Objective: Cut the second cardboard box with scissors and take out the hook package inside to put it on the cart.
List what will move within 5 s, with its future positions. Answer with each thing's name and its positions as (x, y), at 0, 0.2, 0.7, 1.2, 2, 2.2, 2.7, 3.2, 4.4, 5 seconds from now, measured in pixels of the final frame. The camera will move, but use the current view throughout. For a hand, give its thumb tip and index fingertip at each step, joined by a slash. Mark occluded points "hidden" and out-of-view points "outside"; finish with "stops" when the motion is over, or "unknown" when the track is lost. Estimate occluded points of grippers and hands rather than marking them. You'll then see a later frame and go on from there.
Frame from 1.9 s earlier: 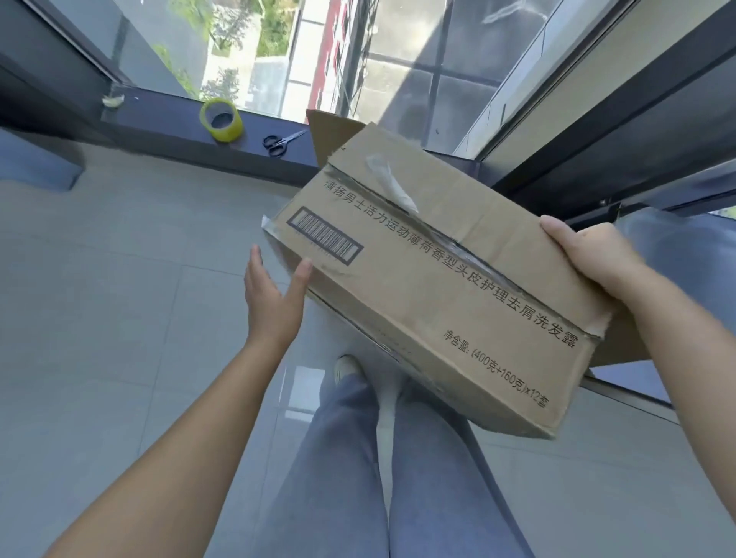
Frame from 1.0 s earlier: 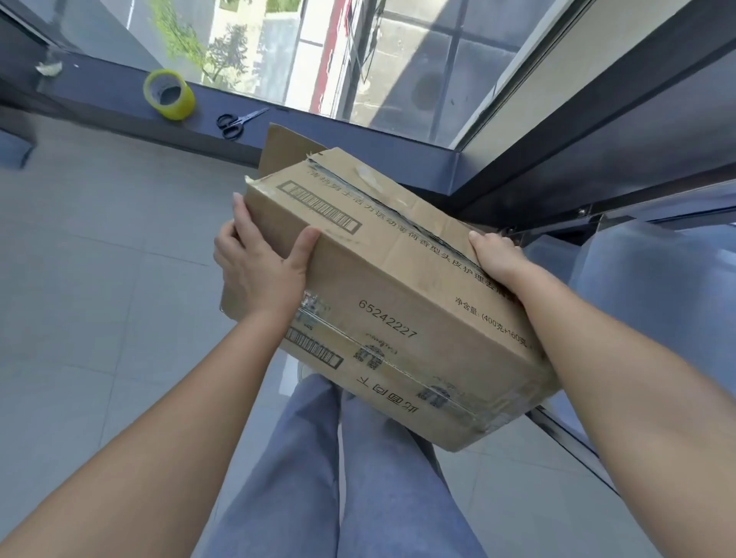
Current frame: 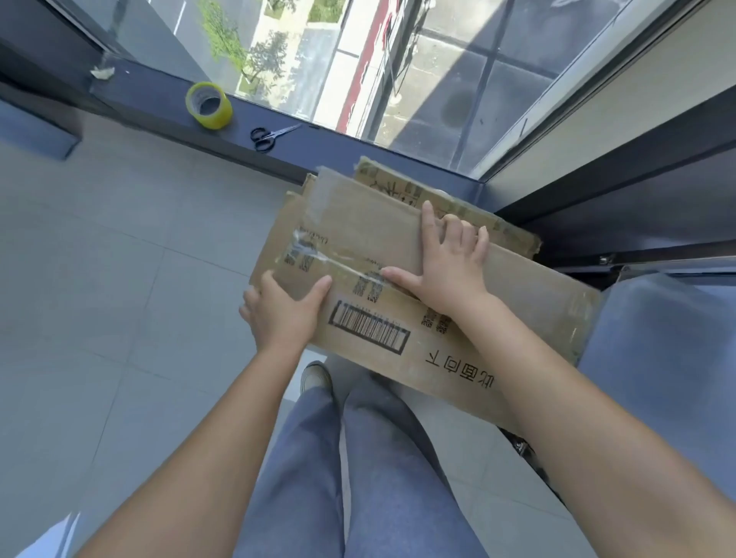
black-handled scissors: (273, 136) (273, 136) (273, 136) (273, 136) (237, 137) (201, 149) (159, 291) (243, 469) (274, 287) (289, 244)
left hand: (325, 274)/(273, 272) (318, 282)/(257, 283) (250, 230)/(231, 202) (194, 170)/(198, 171) (213, 186)/(216, 179) (179, 163)/(182, 158) (150, 242)/(150, 282) (231, 391)/(236, 413) (266, 262)/(272, 281) (334, 317)/(288, 275)
right hand: (382, 264)/(429, 198) (373, 270)/(410, 202) (296, 219)/(298, 181) (210, 162)/(220, 153) (233, 148)/(239, 144) (200, 158)/(209, 156) (166, 291)/(175, 294) (301, 533)/(269, 513) (325, 282)/(315, 292) (322, 260)/(323, 264)

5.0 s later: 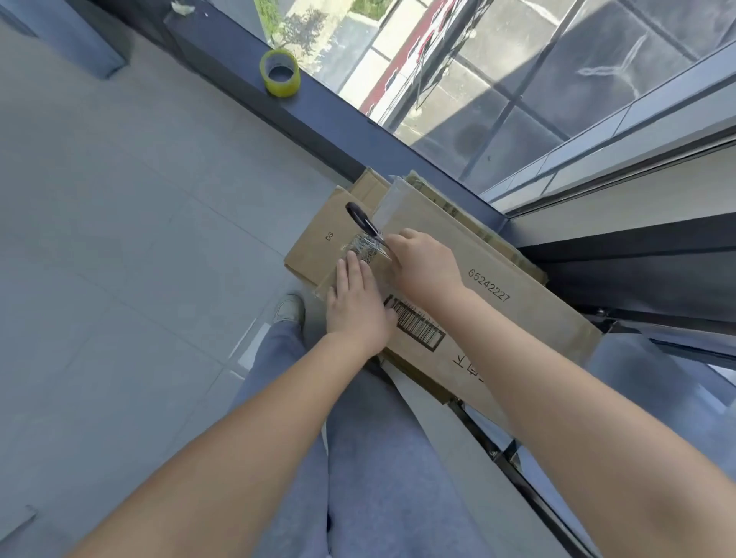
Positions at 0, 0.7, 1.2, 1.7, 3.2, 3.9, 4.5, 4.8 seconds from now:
black-handled scissors: (370, 228) (365, 230) (420, 276) (490, 330) (582, 388) (586, 381) (616, 367) (604, 363)
left hand: (389, 301)/(355, 254) (394, 314)/(355, 253) (403, 325)/(356, 256) (457, 350)/(405, 277) (479, 393)/(541, 355) (502, 409)/(527, 328) (534, 374)/(557, 336) (535, 374)/(562, 330)
right hand: (395, 249)/(393, 252) (391, 249)/(387, 251) (450, 302)/(440, 292) (521, 364)/(512, 341) (612, 446)/(592, 420) (591, 422)/(582, 416) (594, 383)/(604, 403) (589, 387)/(576, 388)

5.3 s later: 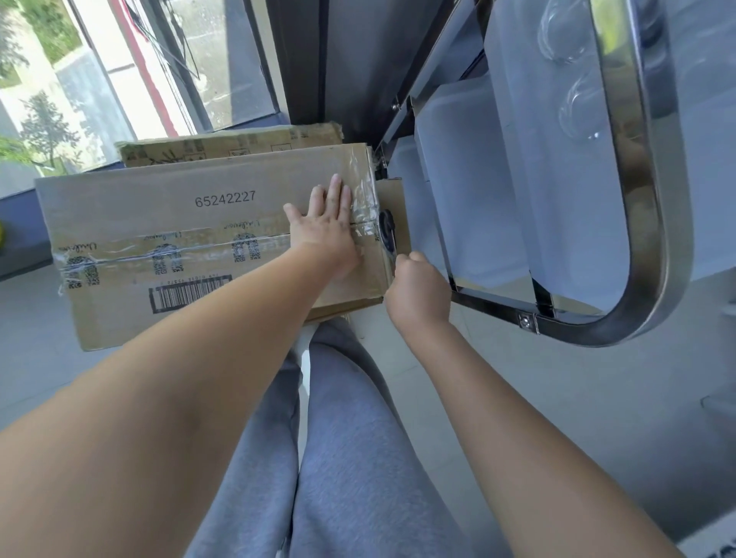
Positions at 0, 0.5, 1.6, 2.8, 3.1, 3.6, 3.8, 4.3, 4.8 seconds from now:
black-handled scissors: (390, 239) (373, 249) (14, 250) (26, 272) (87, 382) (41, 301) (39, 291) (31, 279) (36, 296)
left hand: (355, 234)/(343, 181) (322, 248)/(303, 196) (7, 251)/(27, 268) (26, 284)/(18, 297) (78, 380)/(80, 392) (37, 302)/(53, 316) (36, 291)/(48, 306) (27, 281)/(37, 298) (37, 305)/(29, 318)
right hand: (412, 280)/(406, 282) (386, 276)/(381, 289) (61, 315)/(65, 213) (82, 326)/(68, 216) (77, 320)/(61, 208) (82, 325)/(65, 215) (85, 325)/(65, 216) stops

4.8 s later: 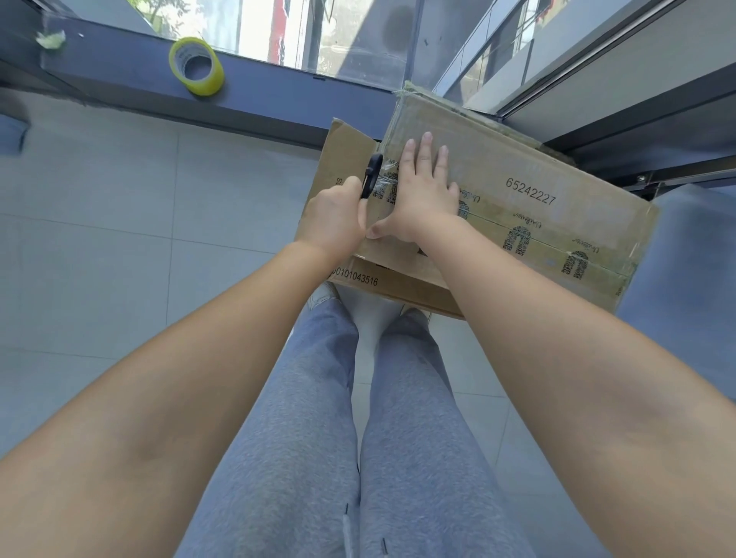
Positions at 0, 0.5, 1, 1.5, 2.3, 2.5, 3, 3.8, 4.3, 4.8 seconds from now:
black-handled scissors: (369, 186) (352, 212) (358, 185) (367, 178) (367, 176) (367, 179) (362, 199) (281, 112) (273, 88) (277, 105)
left hand: (361, 193)/(352, 201) (349, 215)/(341, 229) (354, 189)/(346, 203) (358, 183)/(351, 192) (361, 182)/(352, 196) (359, 184)/(354, 193) (353, 205)/(346, 214) (250, 87)/(266, 101) (256, 119)/(260, 128) (281, 119)/(288, 118)
right hand: (367, 233)/(413, 136) (366, 232)/(414, 135) (366, 230)/(413, 133) (366, 231)/(413, 134) (368, 228)/(416, 131) (368, 229)/(415, 132) (364, 236)/(411, 138) (300, 112)/(288, 126) (279, 82)/(275, 98) (285, 112)/(299, 109)

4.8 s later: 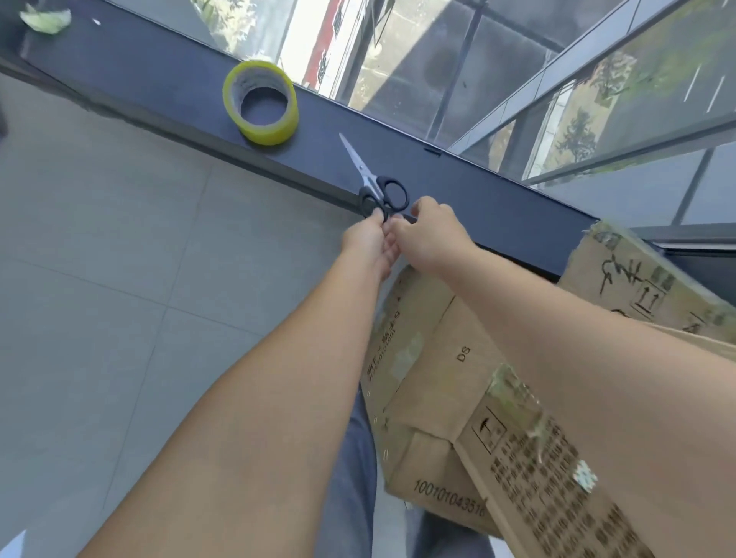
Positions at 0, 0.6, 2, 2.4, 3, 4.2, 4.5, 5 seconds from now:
CLEAR shampoo cardboard box: (587, 437) (587, 437) outside outside outside outside outside outside
black-handled scissors: (375, 186) (380, 164) stops
left hand: (380, 212)/(396, 217) (402, 217)/(408, 224) outside outside outside unknown
right hand: (399, 213)/(414, 205) (423, 235)/(418, 211) outside outside outside outside outside outside

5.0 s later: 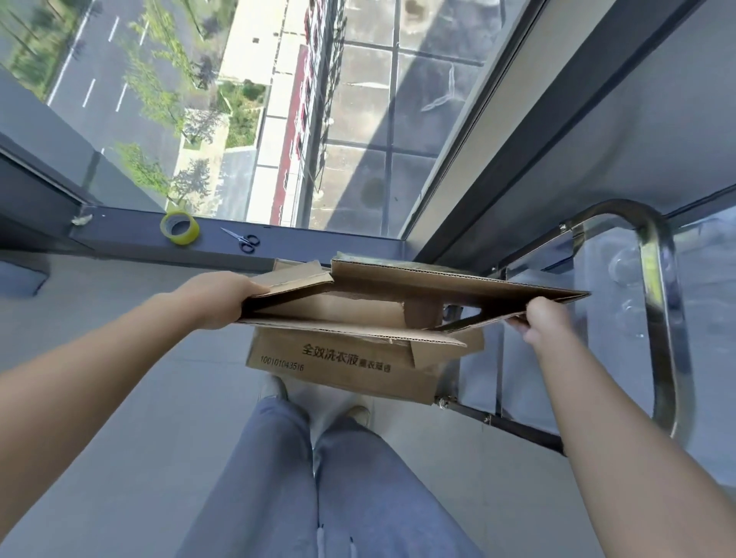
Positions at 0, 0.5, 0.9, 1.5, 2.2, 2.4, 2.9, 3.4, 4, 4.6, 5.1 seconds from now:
CLEAR shampoo cardboard box: (397, 305) (382, 333) (371, 342) (357, 323) (181, 307) (106, 324) (84, 399) (96, 387) stops
black-handled scissors: (243, 239) (243, 239) (243, 239) (243, 239) (243, 239) (243, 239) (243, 239) (243, 239) (243, 238) (226, 261) (258, 325)
left hand: (235, 293)/(279, 293) (267, 349)/(251, 341) (261, 357)/(273, 336) (249, 331)/(257, 330) (3, 332)/outside outside (63, 371)/(50, 366) (130, 320)/(135, 314) (225, 276)/(228, 266) (213, 269)/(222, 277) (241, 338)/(232, 348)
right hand: (526, 311)/(533, 297) (492, 342)/(501, 339) (485, 344)/(495, 343) (372, 323)/(367, 319) outside/(17, 307) outside (109, 340)/(125, 339) (174, 284)/(178, 289) (245, 265)/(244, 243) (228, 264)/(227, 268) (285, 314)/(278, 322)

